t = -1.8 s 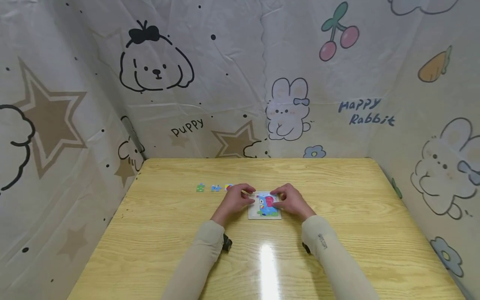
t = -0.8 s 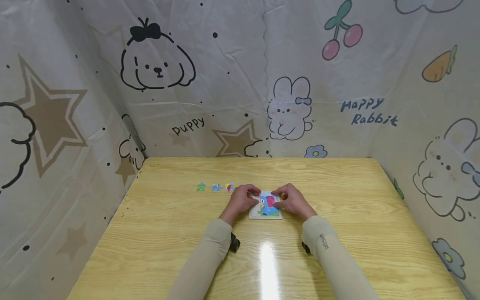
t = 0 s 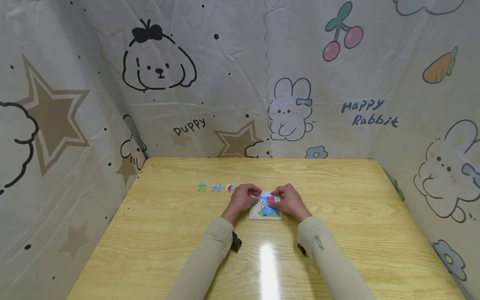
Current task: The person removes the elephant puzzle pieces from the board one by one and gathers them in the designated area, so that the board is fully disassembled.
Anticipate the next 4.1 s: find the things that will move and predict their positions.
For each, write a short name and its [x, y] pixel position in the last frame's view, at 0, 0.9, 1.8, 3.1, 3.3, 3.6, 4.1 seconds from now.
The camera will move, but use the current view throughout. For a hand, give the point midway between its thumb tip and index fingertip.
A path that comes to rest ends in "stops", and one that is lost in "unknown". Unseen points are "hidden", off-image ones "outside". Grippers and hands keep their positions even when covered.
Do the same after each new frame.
pale blue puzzle piece with red tab: [265, 196] [265, 196] [265, 196] [232, 199] [229, 200] stops
left hand: [259, 195] [260, 193] [260, 193] [228, 197] [224, 197] stops

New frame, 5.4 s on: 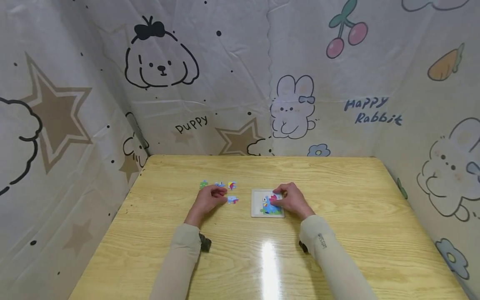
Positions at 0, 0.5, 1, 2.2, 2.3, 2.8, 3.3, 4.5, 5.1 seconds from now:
blue puzzle piece with elephant eye: [267, 203] [267, 203] [267, 203] [267, 202] [267, 202] [267, 202] [268, 201] [256, 197] [222, 197]
left hand: [227, 194] [257, 198] [263, 200] [263, 201] [263, 201] [264, 200] [264, 200] [252, 195] [221, 195]

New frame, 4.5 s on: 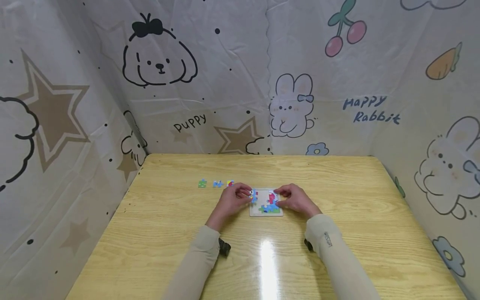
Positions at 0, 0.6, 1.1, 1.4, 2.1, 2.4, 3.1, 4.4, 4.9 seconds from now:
blue puzzle piece with elephant eye: [254, 196] [220, 196] [214, 196] stops
left hand: [251, 193] [219, 194] [212, 193] [213, 194] [213, 196] [213, 196] [226, 195] [263, 207] [263, 208]

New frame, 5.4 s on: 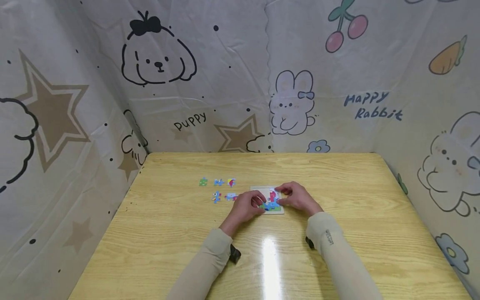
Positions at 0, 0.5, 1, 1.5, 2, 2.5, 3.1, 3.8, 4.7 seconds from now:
blue and green puzzle piece with elephant legs: [268, 207] [268, 207] [264, 204] [239, 197] [205, 199] [196, 200] [201, 196] [202, 197] hidden
left hand: [264, 205] [266, 204] [261, 200] [235, 194] [203, 196] [195, 197] [199, 193] [200, 194] [220, 187]

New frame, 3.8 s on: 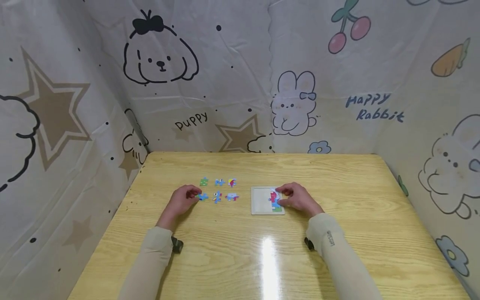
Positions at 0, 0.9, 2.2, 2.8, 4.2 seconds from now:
left hand: [200, 194] [221, 187] [268, 193] stops

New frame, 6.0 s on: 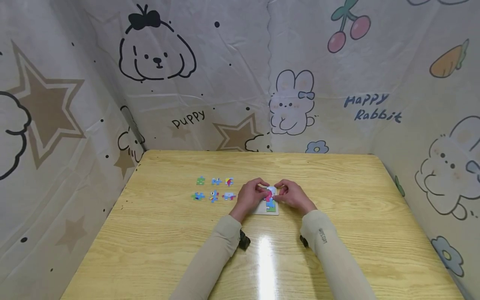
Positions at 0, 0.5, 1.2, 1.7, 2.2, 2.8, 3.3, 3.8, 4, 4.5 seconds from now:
pale blue corner puzzle piece with pink ear: [271, 191] [271, 191] [269, 190] [266, 188] [255, 192] [233, 203] [226, 208] [226, 210] stops
left hand: [268, 188] [267, 188] [266, 186] [263, 186] [252, 190] [231, 201] [224, 205] [224, 208] stops

